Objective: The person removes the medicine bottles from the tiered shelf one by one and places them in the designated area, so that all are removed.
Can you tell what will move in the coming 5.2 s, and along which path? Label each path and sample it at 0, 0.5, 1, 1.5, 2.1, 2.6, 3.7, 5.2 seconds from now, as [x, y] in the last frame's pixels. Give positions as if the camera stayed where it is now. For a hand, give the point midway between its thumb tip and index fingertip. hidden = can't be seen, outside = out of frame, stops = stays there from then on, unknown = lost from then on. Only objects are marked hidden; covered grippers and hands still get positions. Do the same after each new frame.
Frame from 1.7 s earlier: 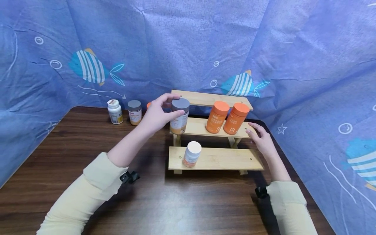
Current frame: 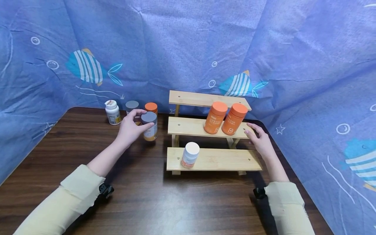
left hand: [148, 117] [150, 120] [151, 122] [150, 119] [156, 111] [166, 103] [202, 102] [220, 105]

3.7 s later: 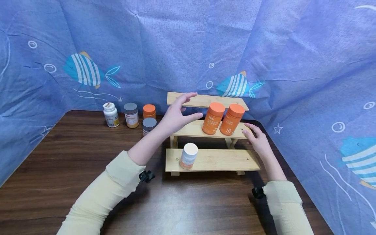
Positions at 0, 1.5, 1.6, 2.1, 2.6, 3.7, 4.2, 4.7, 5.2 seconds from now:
orange medicine bottle: [213, 119] [214, 119] [213, 119] [213, 119] [210, 119] [186, 116] [175, 116] [163, 119] [150, 119]
left hand: [199, 103] [217, 105] [218, 107] [219, 109] [215, 107] [190, 103] [177, 105] [163, 107] [148, 108]

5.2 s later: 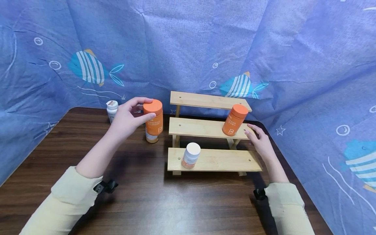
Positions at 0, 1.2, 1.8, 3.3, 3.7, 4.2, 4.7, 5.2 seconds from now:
orange medicine bottle: [153, 117] [132, 125] [133, 127] stops
left hand: [152, 107] [131, 117] [131, 118] [133, 115] [139, 111] [151, 106] [166, 100] [188, 95]

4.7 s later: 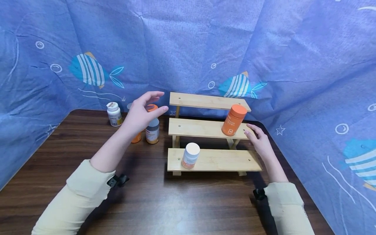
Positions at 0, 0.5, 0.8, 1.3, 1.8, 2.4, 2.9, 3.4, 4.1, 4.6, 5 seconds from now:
orange medicine bottle: [234, 120] [234, 120] [234, 120] [234, 120] [234, 120] [234, 120] [234, 121] [234, 121] [232, 119] [226, 118] [222, 117]
left hand: [165, 100] [186, 95] [200, 95] [217, 98] [230, 102] [239, 109] [242, 112] [241, 112] [239, 110] [234, 108] [230, 108]

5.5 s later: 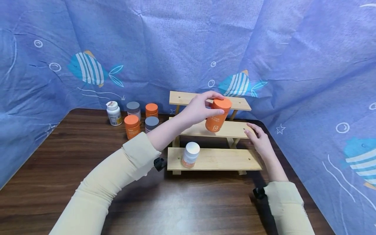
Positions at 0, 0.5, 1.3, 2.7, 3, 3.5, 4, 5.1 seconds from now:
orange medicine bottle: [218, 115] [212, 114] [189, 109] [159, 113] [145, 116] [127, 117] [118, 119] [113, 127]
left hand: [225, 105] [218, 103] [194, 98] [151, 104] [137, 107] [119, 110] [109, 111] [105, 118]

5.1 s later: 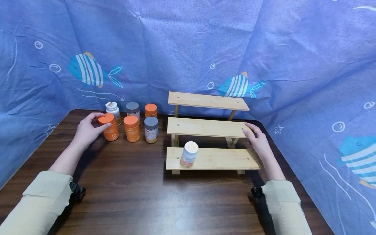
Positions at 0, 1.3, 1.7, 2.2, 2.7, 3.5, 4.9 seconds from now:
white bottle with peach label: [189, 154] [189, 154] [189, 154] [189, 154] [189, 154] [189, 154] [174, 152]
left hand: [104, 118] [110, 114] [119, 113] [142, 114] [170, 124] [192, 146] [175, 147]

